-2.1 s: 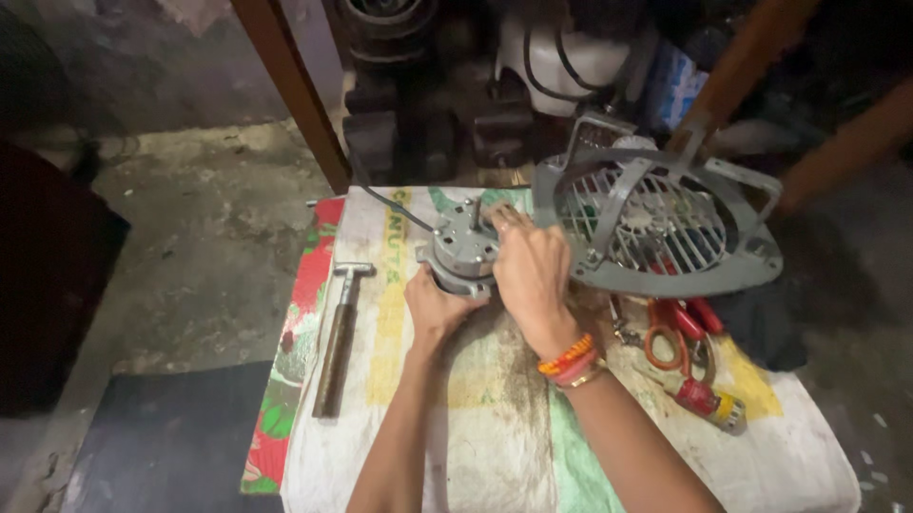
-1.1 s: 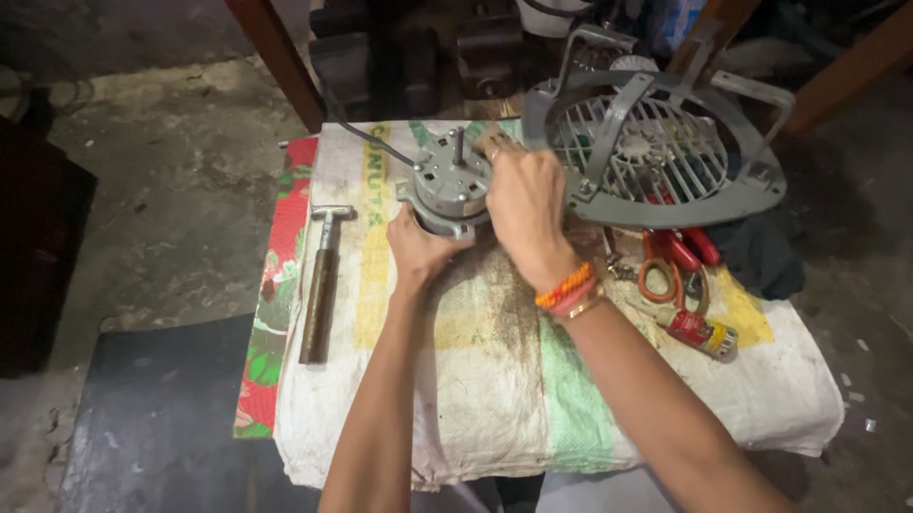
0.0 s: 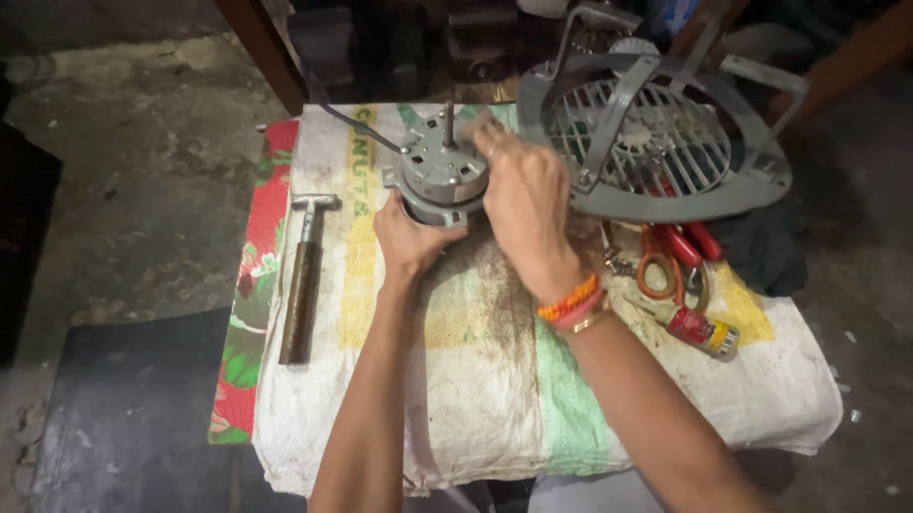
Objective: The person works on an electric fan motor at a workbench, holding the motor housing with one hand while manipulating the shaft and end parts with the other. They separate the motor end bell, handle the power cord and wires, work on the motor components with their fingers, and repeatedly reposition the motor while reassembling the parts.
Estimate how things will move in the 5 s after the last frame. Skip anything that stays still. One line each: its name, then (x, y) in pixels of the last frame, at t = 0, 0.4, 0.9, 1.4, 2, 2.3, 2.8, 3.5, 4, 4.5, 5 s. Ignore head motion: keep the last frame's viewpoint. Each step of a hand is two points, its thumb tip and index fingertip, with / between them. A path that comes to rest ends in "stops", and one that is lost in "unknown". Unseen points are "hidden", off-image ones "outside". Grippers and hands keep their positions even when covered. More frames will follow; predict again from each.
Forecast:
left hand: (468, 222)/(422, 187) (470, 223)/(423, 193) (469, 226)/(421, 192) (471, 223)/(421, 193) (469, 225)/(420, 191) (468, 225)/(422, 190) (468, 223)/(421, 189) (468, 226)/(424, 181) (471, 216)/(416, 176) (477, 225)/(406, 174) (475, 235)/(437, 171)
right hand: (513, 150)/(484, 130) (517, 159)/(491, 139) (516, 162)/(491, 134) (515, 153)/(484, 128) (513, 153)/(484, 126) (512, 158)/(485, 131) (512, 152)/(480, 124) (509, 124)/(494, 105) (482, 137)/(465, 118) (493, 144)/(491, 123) (504, 181)/(508, 157)

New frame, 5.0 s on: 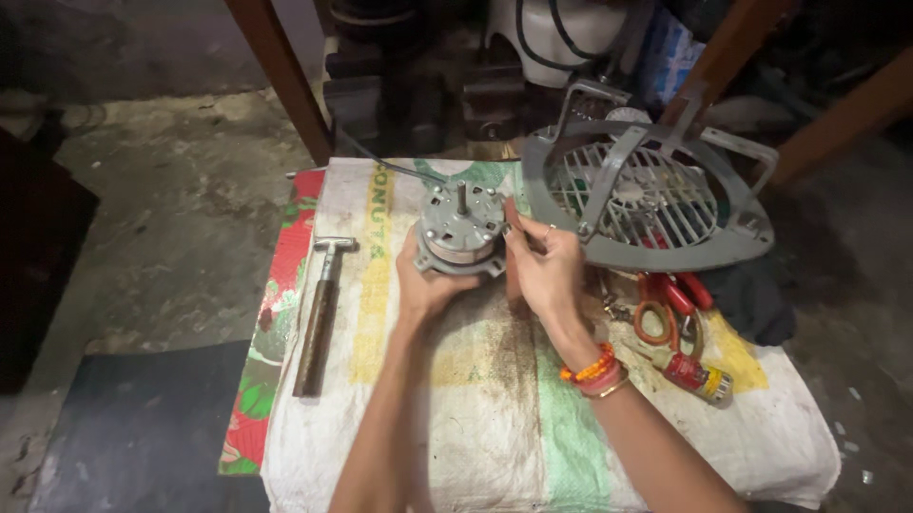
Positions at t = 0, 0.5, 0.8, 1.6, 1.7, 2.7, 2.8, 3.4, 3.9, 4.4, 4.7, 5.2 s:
left hand: (481, 280)/(446, 218) (486, 276)/(444, 206) (489, 269)/(454, 214) (490, 274)/(454, 211) (490, 271)/(454, 214) (496, 268)/(453, 209) (495, 269)/(452, 212) (493, 269)/(458, 220) stops
right hand: (509, 229)/(514, 208) (505, 206)/(483, 178) (503, 205)/(488, 187) (511, 208)/(498, 185) (513, 214)/(500, 191) (480, 194)/(484, 166) (481, 189)/(502, 142) (477, 187)/(473, 161) (477, 188)/(470, 167) (474, 167)/(470, 153) (471, 170)/(466, 133) (468, 181)/(461, 149)

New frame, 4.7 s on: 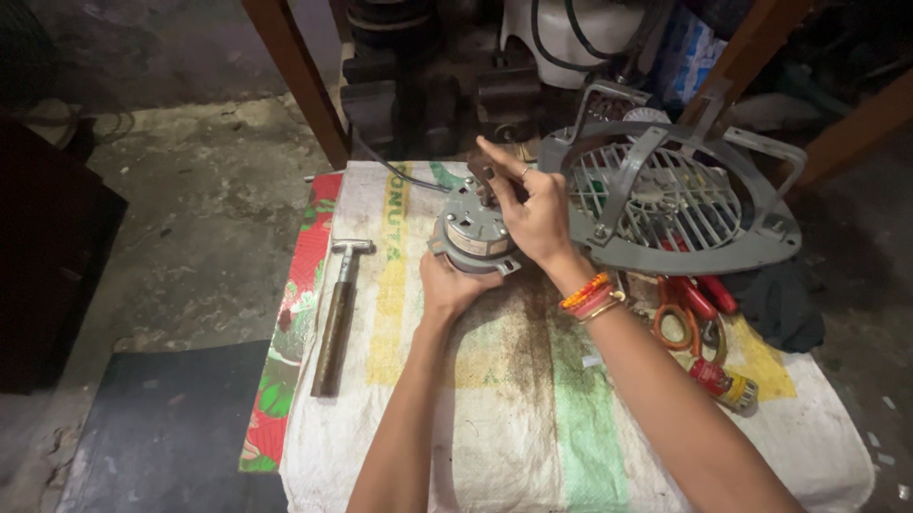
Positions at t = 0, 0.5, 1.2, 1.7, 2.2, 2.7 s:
right hand: (486, 172)/(481, 135) (483, 183)/(475, 151) (490, 190)/(482, 173) (490, 193)/(482, 176) (485, 191)/(482, 159) (497, 185)/(488, 153)

